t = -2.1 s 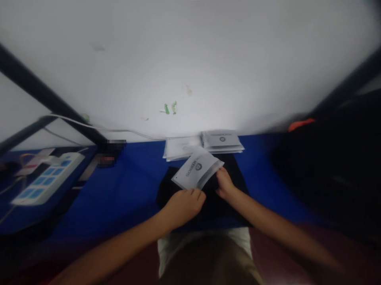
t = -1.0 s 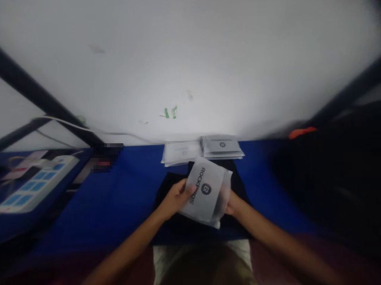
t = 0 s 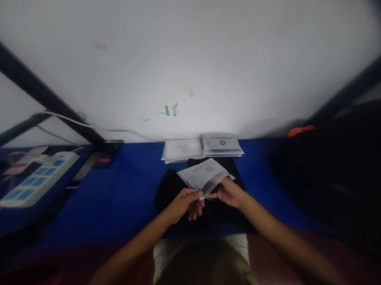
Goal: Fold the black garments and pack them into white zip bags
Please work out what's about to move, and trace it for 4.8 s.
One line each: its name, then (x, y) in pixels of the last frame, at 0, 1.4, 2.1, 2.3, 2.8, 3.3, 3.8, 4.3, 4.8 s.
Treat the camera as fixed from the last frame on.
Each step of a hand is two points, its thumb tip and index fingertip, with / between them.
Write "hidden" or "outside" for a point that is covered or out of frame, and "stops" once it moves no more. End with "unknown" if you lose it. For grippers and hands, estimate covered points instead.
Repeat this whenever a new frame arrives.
white zip bag with logo: (206, 174) (205, 174) (209, 175) (206, 171) (219, 140) (219, 141) (221, 140) stops
black garment: (211, 212) (211, 212) (211, 212) (211, 212) (211, 212) (211, 212) (205, 194) (208, 190) (209, 176)
left hand: (204, 190)/(204, 204) (205, 188)/(194, 200) (212, 187)/(202, 200) (214, 183)/(211, 197) (190, 221)/(193, 208) (171, 225)/(176, 219) (172, 188)/(173, 189) (174, 176)/(174, 178) (193, 166)/(191, 164)
right hand: (210, 177)/(206, 174) (216, 192)/(215, 195) (224, 183)/(221, 169) (217, 175)/(211, 164) (221, 150)/(218, 140) (210, 158)/(209, 143) (204, 215)/(191, 197) (248, 187)/(241, 183) (230, 165)/(227, 158)

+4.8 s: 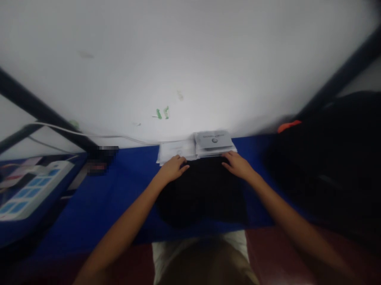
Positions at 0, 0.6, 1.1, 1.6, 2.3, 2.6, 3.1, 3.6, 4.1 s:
white zip bag with logo: (177, 150) (177, 150) (177, 150) (177, 150) (177, 150) (177, 150) (178, 150) (174, 161) (170, 201)
black garment: (202, 176) (204, 188) (194, 196) (190, 203) (223, 186) (217, 177) (221, 198) (227, 204) (206, 201)
left hand: (187, 167)/(186, 165) (188, 188)/(189, 187) (163, 195)/(159, 190) (179, 192)/(181, 185) (213, 191)/(208, 173) (214, 182)/(210, 164) (177, 161)/(178, 161) (171, 173)/(175, 174) (186, 192)/(180, 201)
right hand: (224, 164)/(221, 158) (236, 186)/(231, 187) (230, 198)/(231, 200) (182, 197)/(180, 179) (237, 185)/(239, 165) (222, 198)/(210, 164) (218, 205)/(213, 188) (220, 195)/(218, 179) (204, 198)/(202, 178)

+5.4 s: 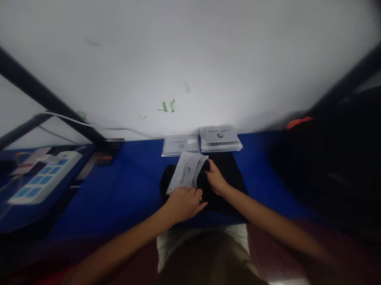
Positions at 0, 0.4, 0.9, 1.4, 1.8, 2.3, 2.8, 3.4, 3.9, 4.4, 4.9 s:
white zip bag with logo: (187, 173) (190, 178) (197, 186) (216, 177) (212, 161) (210, 167) (199, 166) (206, 157) (220, 137) (220, 132) (220, 132)
black garment: (204, 179) (203, 175) (213, 188) (228, 187) (219, 172) (217, 175) hidden hidden hidden hidden hidden
black garment: (226, 177) (226, 177) (226, 177) (226, 177) (226, 177) (226, 177) (226, 177) (226, 177) (226, 177) (226, 177) (203, 180)
left hand: (205, 201)/(196, 197) (215, 206)/(212, 198) (190, 174)/(189, 168) (203, 182)/(203, 173) (210, 182)/(210, 192) (207, 175)/(204, 184) (188, 169)/(185, 178) (197, 185)/(200, 193) (185, 213)/(186, 206) (176, 213)/(181, 211) (168, 199)/(172, 197)
right hand: (201, 171)/(202, 160) (197, 174)/(199, 163) (204, 180)/(199, 173) (213, 166)/(202, 170) (226, 155)/(207, 156) (210, 190)/(202, 186) (227, 174)/(227, 177) (217, 159)/(209, 146) (209, 149)/(208, 132) (203, 176)/(202, 156) (250, 208)/(238, 200)

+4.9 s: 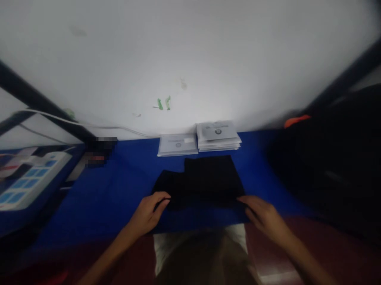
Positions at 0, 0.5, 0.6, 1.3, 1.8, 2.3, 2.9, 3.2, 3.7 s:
black garment: (201, 182) (203, 186) (204, 185) (205, 182) (196, 185) (225, 176) (236, 186) (215, 197) (218, 197)
left hand: (165, 202)/(170, 199) (176, 171)/(174, 169) (183, 169)/(180, 167) (182, 187)/(183, 186) (168, 173)/(168, 166) (197, 169)/(195, 165) (223, 180)/(223, 165) (199, 157)/(199, 153) (173, 154)/(177, 150)
right hand: (248, 208)/(237, 200) (232, 169)/(232, 163) (230, 166)/(228, 159) (240, 187)/(236, 187) (200, 189)/(201, 176) (237, 173)/(238, 172) (236, 186)/(231, 166) (218, 201)/(208, 185) (220, 195)/(217, 183)

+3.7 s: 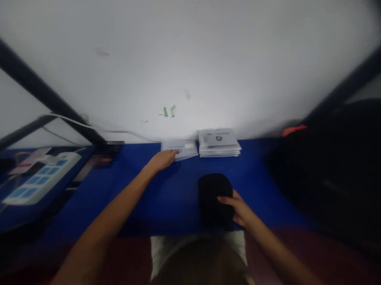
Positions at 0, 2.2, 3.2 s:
white zip bag with logo: (180, 150) (190, 236) (189, 188)
black garment: (215, 198) (222, 205) (213, 211)
left hand: (174, 158)/(178, 155) (202, 211)/(197, 208) (201, 212)/(202, 207)
right hand: (218, 199)/(216, 188) (225, 199)/(217, 191) (202, 196)/(200, 192)

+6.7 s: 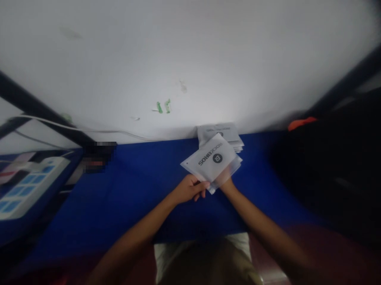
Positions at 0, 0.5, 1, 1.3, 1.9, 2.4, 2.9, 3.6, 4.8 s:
white zip bag with logo: (213, 162) (207, 165) (215, 165) (209, 170) (213, 178) (210, 181) (211, 189) (220, 131) (220, 138)
black garment: (221, 176) (216, 176) (224, 181) (219, 181) (223, 189) hidden hidden hidden hidden
left hand: (211, 184)/(204, 197) (208, 183)/(204, 191) (215, 195)/(211, 202) (212, 191)/(206, 202) (213, 194)/(205, 206) (219, 204)/(205, 215) (220, 223)/(210, 229) (219, 208)/(209, 210) (213, 189)/(207, 193)
right hand: (206, 159)/(205, 157) (216, 154)/(206, 155) (229, 159)/(219, 160) (223, 184)/(217, 179) (218, 207)/(213, 202) (233, 187)/(233, 188) (230, 180)/(223, 184) (231, 135)/(234, 134) (205, 147)/(205, 134)

